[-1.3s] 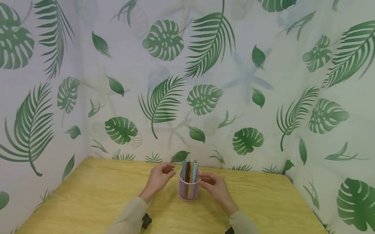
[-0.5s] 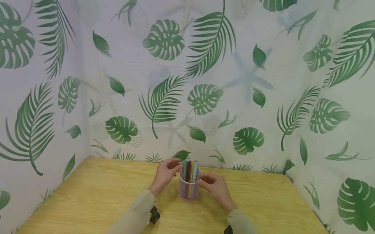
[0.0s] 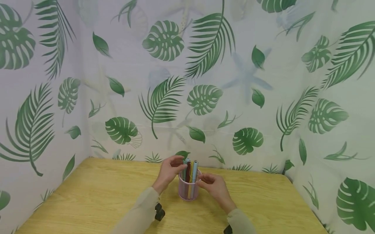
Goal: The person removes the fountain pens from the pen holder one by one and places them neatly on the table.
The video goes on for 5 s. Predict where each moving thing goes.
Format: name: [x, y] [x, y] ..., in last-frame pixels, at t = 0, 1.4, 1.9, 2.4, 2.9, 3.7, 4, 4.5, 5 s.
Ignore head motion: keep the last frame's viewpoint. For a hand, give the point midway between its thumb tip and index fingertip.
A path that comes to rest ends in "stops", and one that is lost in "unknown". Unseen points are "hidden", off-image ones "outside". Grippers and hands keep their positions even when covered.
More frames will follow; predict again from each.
gray-green fountain pen: [184, 175] [184, 172] [181, 170] [179, 166] [177, 164] [170, 173] [170, 180] [167, 185] [166, 189]
left hand: [191, 158] [192, 154] [187, 149] [184, 146] [182, 143] [175, 152] [177, 159] [177, 164] [176, 169]

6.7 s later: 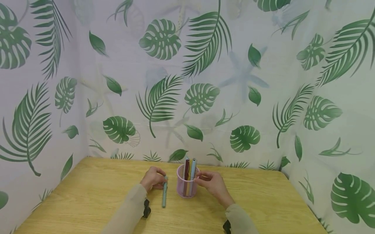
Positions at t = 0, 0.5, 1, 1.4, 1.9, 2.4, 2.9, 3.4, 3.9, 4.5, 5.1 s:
left hand: [174, 173] [175, 172] [173, 169] [174, 164] [177, 161] [181, 158] [187, 154] [191, 156] [195, 158] [191, 159] [191, 159]

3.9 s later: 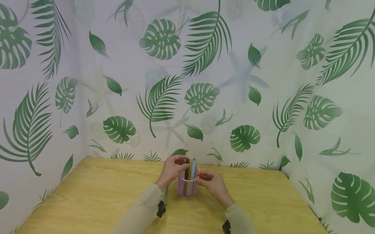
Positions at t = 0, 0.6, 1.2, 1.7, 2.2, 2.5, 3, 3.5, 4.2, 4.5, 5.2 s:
dark red fountain pen: [186, 177] [185, 176] [185, 175] [184, 172] [183, 168] [181, 164] [179, 159] [174, 158] [169, 163] [167, 164] [165, 168]
left hand: [195, 158] [191, 159] [191, 159] [190, 152] [189, 148] [187, 145] [184, 141] [179, 140] [177, 145] [176, 146] [174, 150]

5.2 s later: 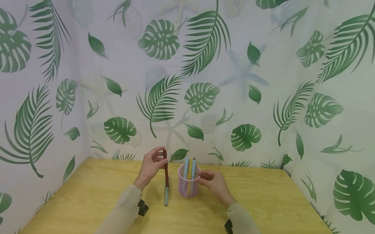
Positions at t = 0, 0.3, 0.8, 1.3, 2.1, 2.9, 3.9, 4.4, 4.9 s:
dark red fountain pen: [166, 168] [165, 171] [163, 176] [161, 180] [159, 185] [158, 187] stops
left hand: [174, 150] [173, 154] [172, 158] [170, 163] [170, 168] [170, 171] stops

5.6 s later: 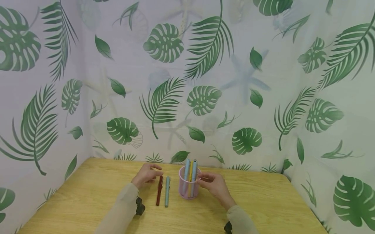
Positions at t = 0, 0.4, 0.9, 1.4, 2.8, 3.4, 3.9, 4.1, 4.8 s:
light blue fountain pen: [186, 176] [186, 176] [186, 176] [186, 176] [186, 176] [186, 176] [186, 173] [186, 171] [185, 167]
left hand: [170, 166] [172, 164] [176, 161] [179, 159] [193, 158] [194, 158] [192, 155] [192, 153] [191, 149]

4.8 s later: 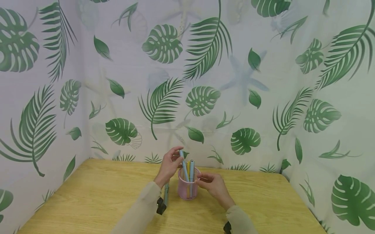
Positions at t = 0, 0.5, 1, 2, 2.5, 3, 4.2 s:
light blue fountain pen: [185, 168] [183, 164] [179, 163] [173, 162] [170, 165] [165, 169] [158, 174]
left hand: [190, 150] [187, 146] [183, 145] [177, 144] [175, 147] [172, 150] [167, 155]

